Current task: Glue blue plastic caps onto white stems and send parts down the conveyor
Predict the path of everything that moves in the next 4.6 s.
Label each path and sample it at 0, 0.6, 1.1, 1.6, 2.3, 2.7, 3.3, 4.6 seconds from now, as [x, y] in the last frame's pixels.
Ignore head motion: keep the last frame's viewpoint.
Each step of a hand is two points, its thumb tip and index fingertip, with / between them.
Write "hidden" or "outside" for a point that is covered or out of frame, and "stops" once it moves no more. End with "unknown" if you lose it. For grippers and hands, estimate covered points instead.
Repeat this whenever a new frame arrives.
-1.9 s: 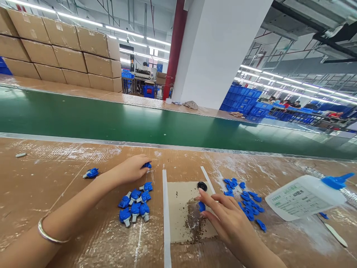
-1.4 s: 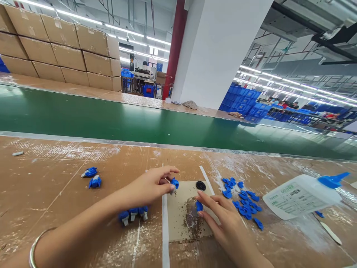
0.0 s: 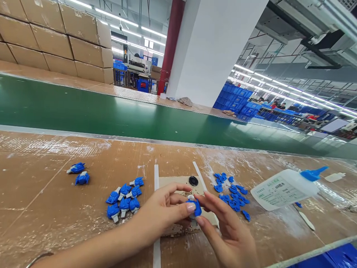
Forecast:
blue and white plastic part: [192, 205] [133, 155] [121, 158] [109, 161] stops
blue and white plastic part: [138, 182] [138, 182] [138, 182] [140, 178] [150, 185] [152, 184] [166, 185] [195, 217]
blue plastic cap: hidden hidden [211, 190] [213, 191] [208, 191] [193, 202] [192, 207] [208, 208]
left hand: [201, 209]/[193, 193] [136, 158]/[138, 153] [133, 172]/[135, 171] [140, 182]/[142, 182] [148, 186]/[154, 186] [148, 185]/[152, 187] [166, 188]/[172, 181] [205, 217]/[195, 196]
right hand: [199, 218]/[202, 195] [218, 186]/[213, 184] [213, 189]/[208, 187] [215, 193]/[206, 186] [209, 195]/[205, 186] [195, 206]/[193, 186] [195, 210]/[195, 190] [215, 212]/[203, 193]

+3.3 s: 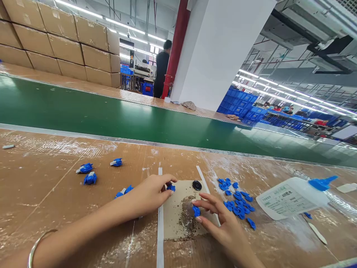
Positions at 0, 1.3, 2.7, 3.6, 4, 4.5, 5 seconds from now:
blue and white plastic part: [171, 188] [200, 220] [186, 211] [193, 206] [176, 173] [142, 166] [116, 160]
blue plastic cap: [196, 211] [213, 212] [186, 205] [194, 204] [174, 171] hidden hidden
left hand: [171, 190]/[177, 184] [210, 220]/[200, 199] [197, 208]/[187, 195] [203, 214]/[201, 199] [174, 178]/[178, 172] [118, 158]/[125, 160] [135, 194]/[144, 192]
right hand: [199, 213]/[200, 193] [221, 216]/[208, 197] [196, 228]/[205, 205] [203, 208]/[196, 212] [210, 208]/[204, 209] [220, 185]/[217, 185] [223, 191]/[217, 192]

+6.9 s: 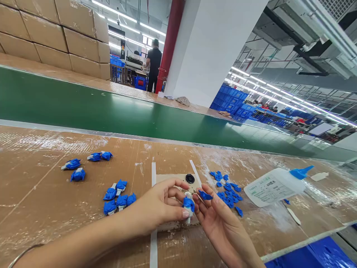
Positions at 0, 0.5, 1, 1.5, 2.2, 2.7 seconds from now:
blue and white plastic part: [189, 206] [186, 201] [175, 190] [186, 204] [189, 211] [182, 210]
blue plastic cap: [205, 196] [201, 194] [189, 201] [204, 200] [199, 207] [182, 208]
left hand: [193, 217]/[188, 190] [194, 209]/[185, 188] [180, 194]/[175, 182] [192, 213]/[183, 194] [199, 223]/[188, 199] [196, 219]/[187, 202]
right hand: [213, 195]/[204, 186] [206, 196]/[204, 184] [192, 203]/[194, 190] [210, 204]/[208, 193] [204, 212]/[204, 195] [186, 224]/[194, 209]

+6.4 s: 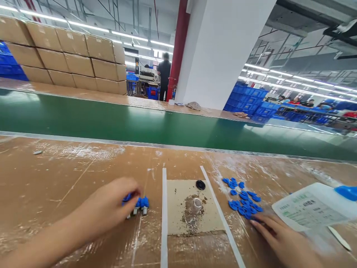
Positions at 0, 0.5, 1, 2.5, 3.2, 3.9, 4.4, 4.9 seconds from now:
blue and white plastic part: [144, 205] [143, 203] hidden [177, 213] [132, 195] [99, 181] stops
blue and white plastic part: [136, 206] [136, 206] [136, 206] [136, 206] [136, 206] [136, 206] [149, 209] [164, 212]
blue plastic cap: [254, 219] [255, 224] [257, 229] [186, 217] hidden hidden hidden hidden
blue plastic cap: hidden hidden hidden hidden hidden [226, 208] [224, 208] [198, 205]
left hand: [138, 196]/[136, 198] [136, 205]/[142, 207] [149, 201]/[156, 199] [187, 211]/[183, 204] [127, 165]/[133, 169] [136, 187]/[135, 189] [135, 207]/[140, 208] [143, 205]/[154, 208]

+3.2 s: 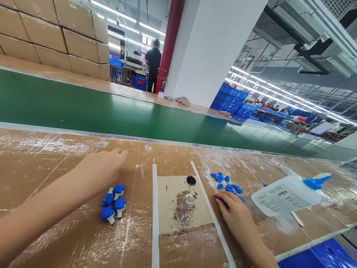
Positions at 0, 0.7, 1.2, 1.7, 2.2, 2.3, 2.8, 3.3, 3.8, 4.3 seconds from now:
blue and white plastic part: [120, 199] [73, 184] stops
blue and white plastic part: [120, 205] [120, 205] [136, 209] [156, 213] [180, 218] [181, 219] [176, 215] hidden hidden hidden
blue and white plastic part: [119, 191] [119, 191] [119, 191] [119, 191] [119, 191] [119, 191] [119, 191] [117, 192] [116, 193] [132, 185]
blue plastic cap: hidden [216, 203] [214, 203] [191, 202] [190, 216] [189, 217] [174, 213] hidden hidden hidden
left hand: [111, 163]/[119, 166] [122, 187]/[121, 190] [121, 210]/[127, 210] [132, 208]/[144, 210] [187, 226]/[179, 201] [187, 226]/[178, 202] [185, 220]/[178, 204] unknown
right hand: [220, 198]/[215, 197] [218, 206]/[214, 202] [215, 206]/[213, 198] [195, 207]/[189, 192] [198, 217]/[196, 199] [195, 217]/[196, 199] [179, 229]/[182, 211] [225, 193]/[222, 190] [224, 200]/[216, 195] [216, 198]/[211, 197]

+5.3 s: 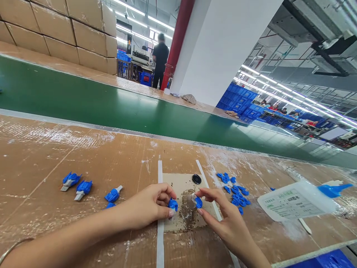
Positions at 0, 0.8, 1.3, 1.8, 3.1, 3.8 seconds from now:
blue and white plastic part: [173, 205] [184, 217] [177, 205] hidden [79, 169] [79, 169]
blue and white plastic part: [113, 195] [113, 195] [113, 195] [113, 195] [153, 191] [186, 213]
blue plastic cap: [199, 202] [192, 217] [173, 203] hidden hidden hidden
blue plastic cap: hidden hidden hidden [227, 189] [203, 202] [193, 213]
left hand: [179, 216]/[176, 202] [194, 233]/[189, 199] [189, 211]/[183, 196] [113, 169]/[110, 171] [154, 196]/[157, 194] [196, 224]/[190, 197]
right hand: [202, 208]/[200, 191] [195, 226]/[201, 202] [201, 221]/[203, 201] [228, 188]/[222, 186] [206, 207]/[208, 188] [197, 218]/[203, 199]

